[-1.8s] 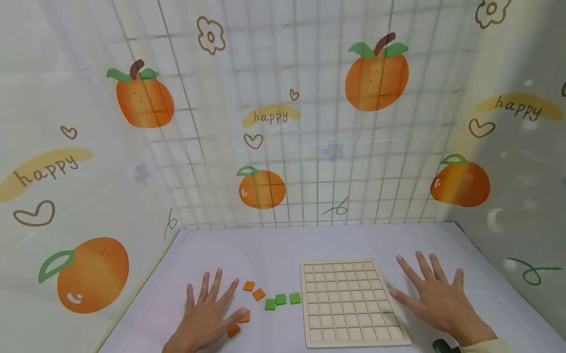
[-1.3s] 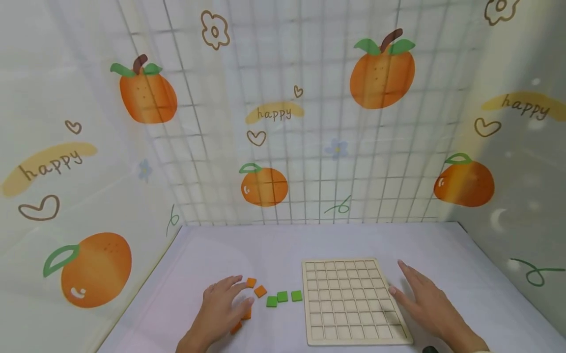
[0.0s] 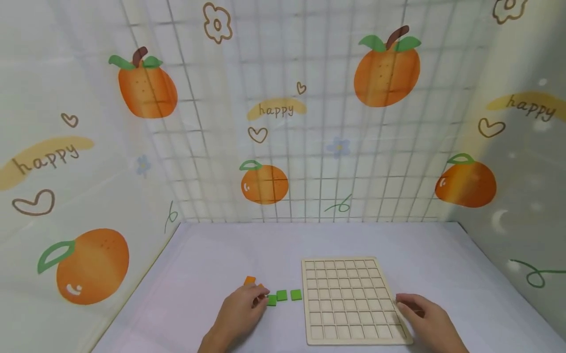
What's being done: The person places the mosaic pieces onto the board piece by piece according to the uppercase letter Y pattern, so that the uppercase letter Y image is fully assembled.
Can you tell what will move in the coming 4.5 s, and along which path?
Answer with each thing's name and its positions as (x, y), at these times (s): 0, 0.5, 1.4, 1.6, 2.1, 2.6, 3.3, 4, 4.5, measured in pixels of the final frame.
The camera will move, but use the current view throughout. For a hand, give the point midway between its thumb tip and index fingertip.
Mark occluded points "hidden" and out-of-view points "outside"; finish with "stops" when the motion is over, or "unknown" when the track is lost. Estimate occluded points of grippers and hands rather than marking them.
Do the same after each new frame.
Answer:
green square mosaic tile: (272, 300) (272, 300) (270, 299) (270, 299) (272, 297) (276, 295) (281, 297) (297, 303) (307, 301)
left hand: (266, 297) (272, 297) (270, 299) (271, 299) (272, 296) (277, 293) (281, 296) (296, 301) (307, 300)
right hand: (393, 298) (390, 303) (391, 317) (390, 318) (387, 316) stops

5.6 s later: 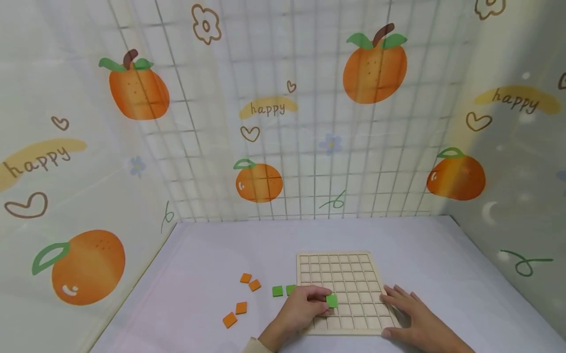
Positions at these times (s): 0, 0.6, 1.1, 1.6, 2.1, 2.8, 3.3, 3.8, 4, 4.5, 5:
green square mosaic tile: (332, 301) (340, 303) (343, 305) stops
left hand: (329, 300) (339, 303) (340, 303) (341, 305) (341, 305) (340, 306) (340, 308) (340, 308) (338, 302) (303, 279) (271, 274)

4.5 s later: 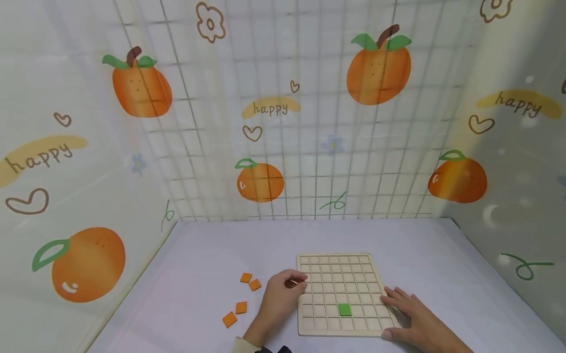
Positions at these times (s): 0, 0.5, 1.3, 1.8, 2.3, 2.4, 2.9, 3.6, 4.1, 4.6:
green square mosaic tile: (278, 291) (278, 291) (278, 291) (278, 291) (278, 290) (278, 290) (278, 288) (283, 283) (286, 285) (292, 287)
left hand: (304, 280) (272, 275) (273, 287) (276, 290) (277, 290) (277, 290) (278, 285) (283, 281) (286, 284) (291, 285)

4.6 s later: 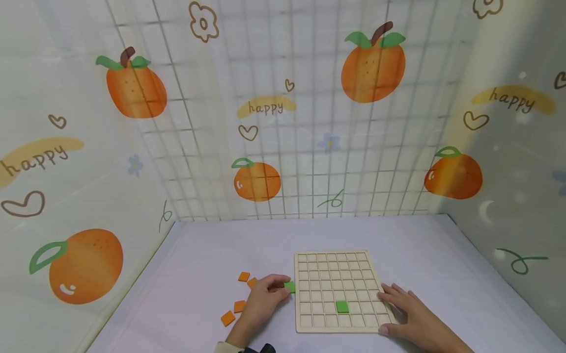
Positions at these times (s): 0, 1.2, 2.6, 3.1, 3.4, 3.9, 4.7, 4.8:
green square mosaic tile: (289, 285) (320, 288) (335, 289) (338, 291) stops
left hand: (289, 284) (320, 287) (333, 284) stops

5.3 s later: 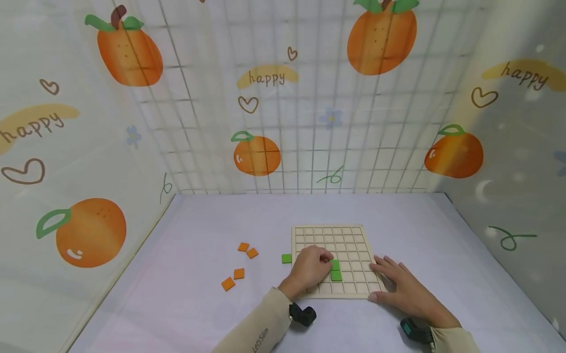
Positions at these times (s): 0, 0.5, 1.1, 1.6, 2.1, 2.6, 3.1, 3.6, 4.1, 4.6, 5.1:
left hand: (330, 261) (330, 261) (329, 261) (330, 261) (322, 256) (286, 243) (280, 251) (284, 255) (286, 257) (285, 253) (284, 248)

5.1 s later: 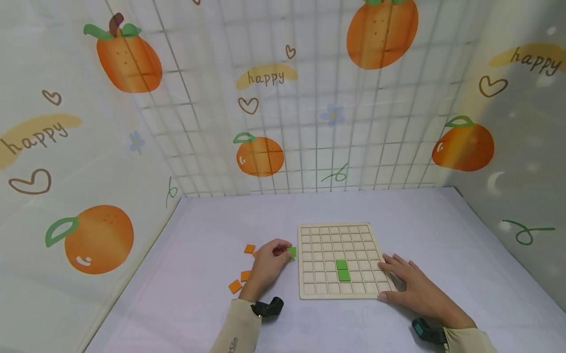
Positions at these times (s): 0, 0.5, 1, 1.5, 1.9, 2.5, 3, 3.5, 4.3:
green square mosaic tile: (292, 252) (290, 248) (297, 247) (309, 248) (315, 247) (326, 249) (331, 251) (335, 252) (339, 255)
left hand: (290, 249) (288, 244) (295, 245) (307, 248) (314, 246) (323, 249) (328, 248) (332, 249) (335, 249)

